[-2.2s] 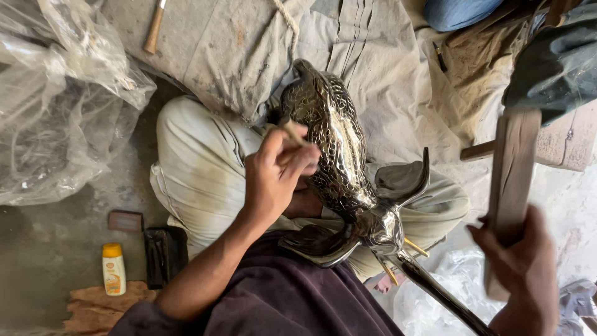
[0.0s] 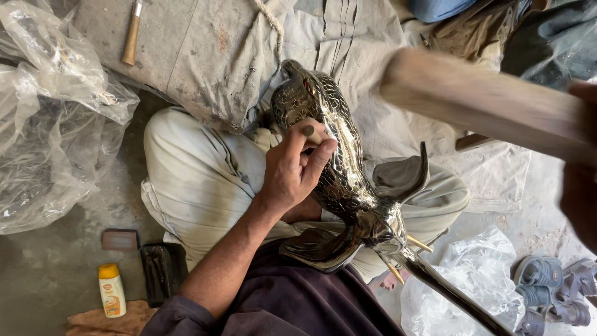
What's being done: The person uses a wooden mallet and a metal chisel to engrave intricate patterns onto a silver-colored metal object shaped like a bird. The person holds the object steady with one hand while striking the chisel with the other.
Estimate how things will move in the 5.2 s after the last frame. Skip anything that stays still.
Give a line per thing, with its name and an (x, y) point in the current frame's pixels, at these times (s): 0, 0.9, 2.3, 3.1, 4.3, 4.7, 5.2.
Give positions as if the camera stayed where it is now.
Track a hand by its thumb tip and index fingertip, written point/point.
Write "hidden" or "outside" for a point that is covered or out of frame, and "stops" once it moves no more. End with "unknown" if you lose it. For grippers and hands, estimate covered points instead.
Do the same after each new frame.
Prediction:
flat wooden mallet: hidden (433, 100) (445, 109) (440, 126) (384, 116) (384, 103) (405, 125)
small metal chisel: (315, 135) (310, 132) (307, 139) (309, 143) (312, 148) stops
left hand: (329, 143)/(324, 131) (325, 142)/(319, 129) (321, 147)/(320, 132) (321, 147)/(319, 133) (330, 158)/(320, 154) (327, 159)/(318, 154) (328, 160)/(317, 158)

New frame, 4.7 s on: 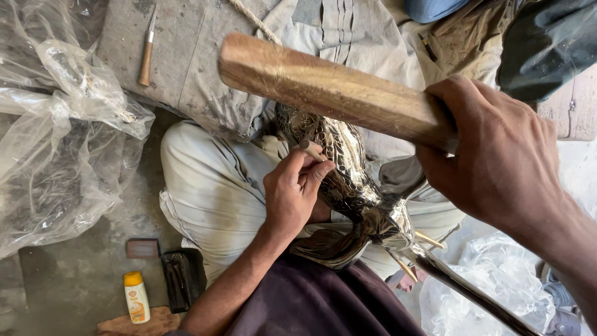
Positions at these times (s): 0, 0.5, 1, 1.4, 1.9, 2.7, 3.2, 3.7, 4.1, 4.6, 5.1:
flat wooden mallet: (382, 105) (404, 125) (395, 129) (340, 95) (356, 110) (351, 99) (358, 111) (369, 144) (369, 150) (371, 158) (385, 121)
right hand: (431, 137)/(440, 106) (408, 119)/(406, 117) (414, 117)/(409, 111) (415, 125)/(414, 113) (419, 129)/(417, 115) (427, 143)/(427, 130) (426, 142)/(426, 132) (423, 158)/(428, 146) (429, 169)/(429, 156) (429, 177)/(427, 157) (414, 179)/(433, 154)

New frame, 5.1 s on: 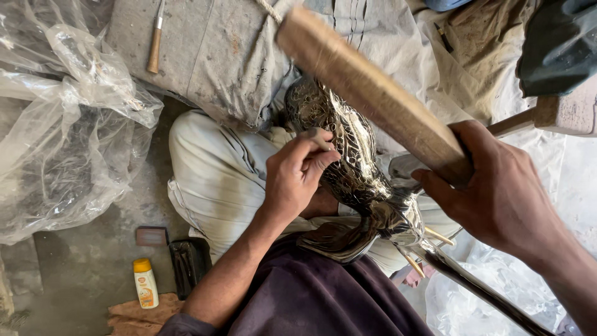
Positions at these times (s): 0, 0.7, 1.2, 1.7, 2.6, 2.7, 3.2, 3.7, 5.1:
flat wooden mallet: (396, 114) (366, 92) (403, 107) (399, 110) (381, 101) (388, 48) (358, 96) (358, 105) (431, 73)
small metal chisel: (323, 144) (331, 147) (327, 140) (326, 140) (325, 143) (325, 142) (325, 144) (330, 146) (339, 122)
left hand: (335, 154)/(328, 147) (342, 164)/(338, 150) (340, 155)/(330, 146) (340, 154)/(330, 147) (340, 156)/(333, 148) (340, 155)/(332, 147) (341, 156)/(331, 148) (344, 158)/(336, 148) (352, 142)/(342, 128)
right hand: (425, 174)/(447, 148) (438, 145)/(445, 128) (446, 154)/(467, 126) (447, 122)/(446, 107) (446, 131)/(453, 118) (437, 134)/(446, 114) (428, 138)/(436, 119) (430, 153)/(431, 135) (450, 145)/(480, 109)

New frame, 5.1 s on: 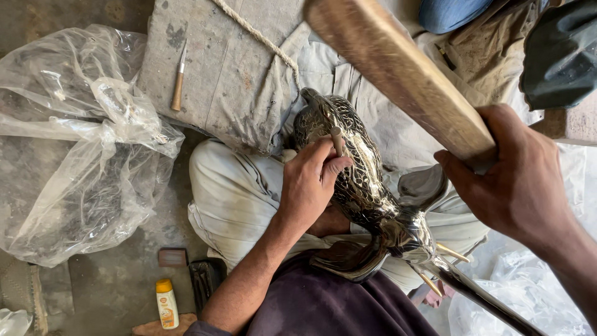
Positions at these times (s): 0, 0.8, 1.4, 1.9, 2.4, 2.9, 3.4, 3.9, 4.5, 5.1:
flat wooden mallet: (420, 93) (390, 121) (385, 75) (403, 120) (369, 68) (379, 71) (375, 82) (406, 137) (410, 145) (531, 194)
small metal chisel: (338, 142) (338, 143) (337, 143) (341, 146) (338, 142) (339, 143) (340, 144) (342, 152) (343, 151) (268, 184)
left hand: (351, 160)/(341, 147) (352, 159)/(341, 148) (350, 158)/(339, 151) (351, 159)/(341, 146) (352, 158)/(338, 151) (352, 158)/(340, 150) (353, 160)/(341, 152) (354, 162)/(342, 151) (350, 162)/(340, 154) (288, 193)/(280, 182)
right hand: (443, 160)/(470, 124) (452, 134)/(453, 124) (442, 136)/(453, 113) (454, 129)/(460, 122) (437, 125)/(443, 112) (448, 133)/(450, 118) (456, 138)/(452, 125) (455, 148)/(450, 136) (467, 156)/(468, 150) (479, 224)/(481, 231)

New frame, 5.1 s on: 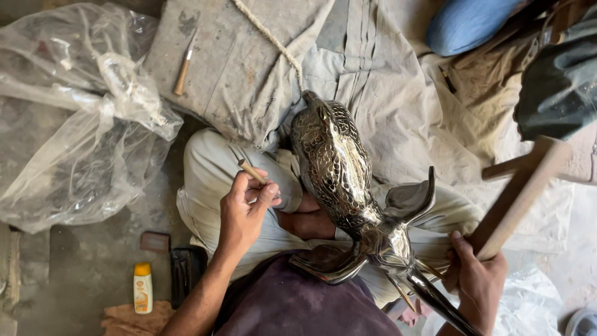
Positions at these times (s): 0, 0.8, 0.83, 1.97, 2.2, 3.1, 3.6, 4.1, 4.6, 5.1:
flat wooden mallet: (508, 209) (508, 207) (508, 208) (435, 123) (400, 117) (395, 113) (387, 116) (416, 106) (404, 115) (371, 136)
small metal chisel: (256, 175) (297, 166) (298, 165) (325, 156) (330, 155) (333, 160) stops
left hand: (274, 185)/(267, 175) (313, 179)/(304, 164) (314, 177)/(305, 162) (331, 173)/(325, 159) (333, 174)/(329, 162) (335, 175)/(334, 158) stops
right hand: (458, 234)/(459, 242) (456, 229)/(459, 232) (456, 229)/(460, 232) (445, 205)/(477, 158) (416, 193)/(438, 149) (421, 180)/(431, 151) (423, 180)/(428, 151) (422, 175)/(437, 142) (420, 179)/(435, 150) (426, 177)/(428, 148)

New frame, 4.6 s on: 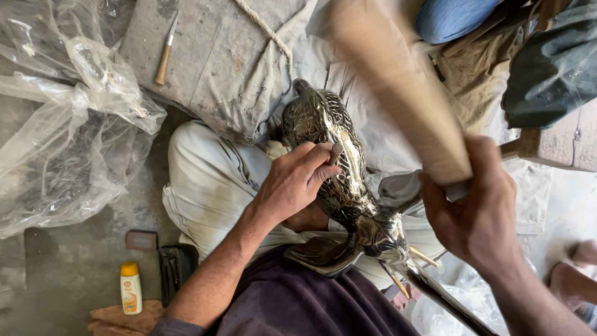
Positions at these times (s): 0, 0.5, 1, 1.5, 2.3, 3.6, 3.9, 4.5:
flat wooden mallet: (415, 107) (377, 129) (382, 147) (357, 131) (312, 102) (309, 80) (312, 73) (322, 84)
small metal chisel: (336, 154) (336, 153) (333, 158) (300, 143) (292, 143) (294, 144) stops
left hand: (340, 171)/(336, 154) (338, 170)/(335, 152) (336, 166)/(333, 154) (314, 159)/(309, 144) (310, 153)/(302, 149) (314, 154)/(305, 153) stops
right hand: (429, 177)/(447, 146) (433, 174)/(438, 144) (441, 174)/(443, 151) (443, 150)/(458, 125) (376, 97)/(371, 84) (398, 109)/(386, 98) (401, 105)/(388, 94) (393, 112)/(387, 101)

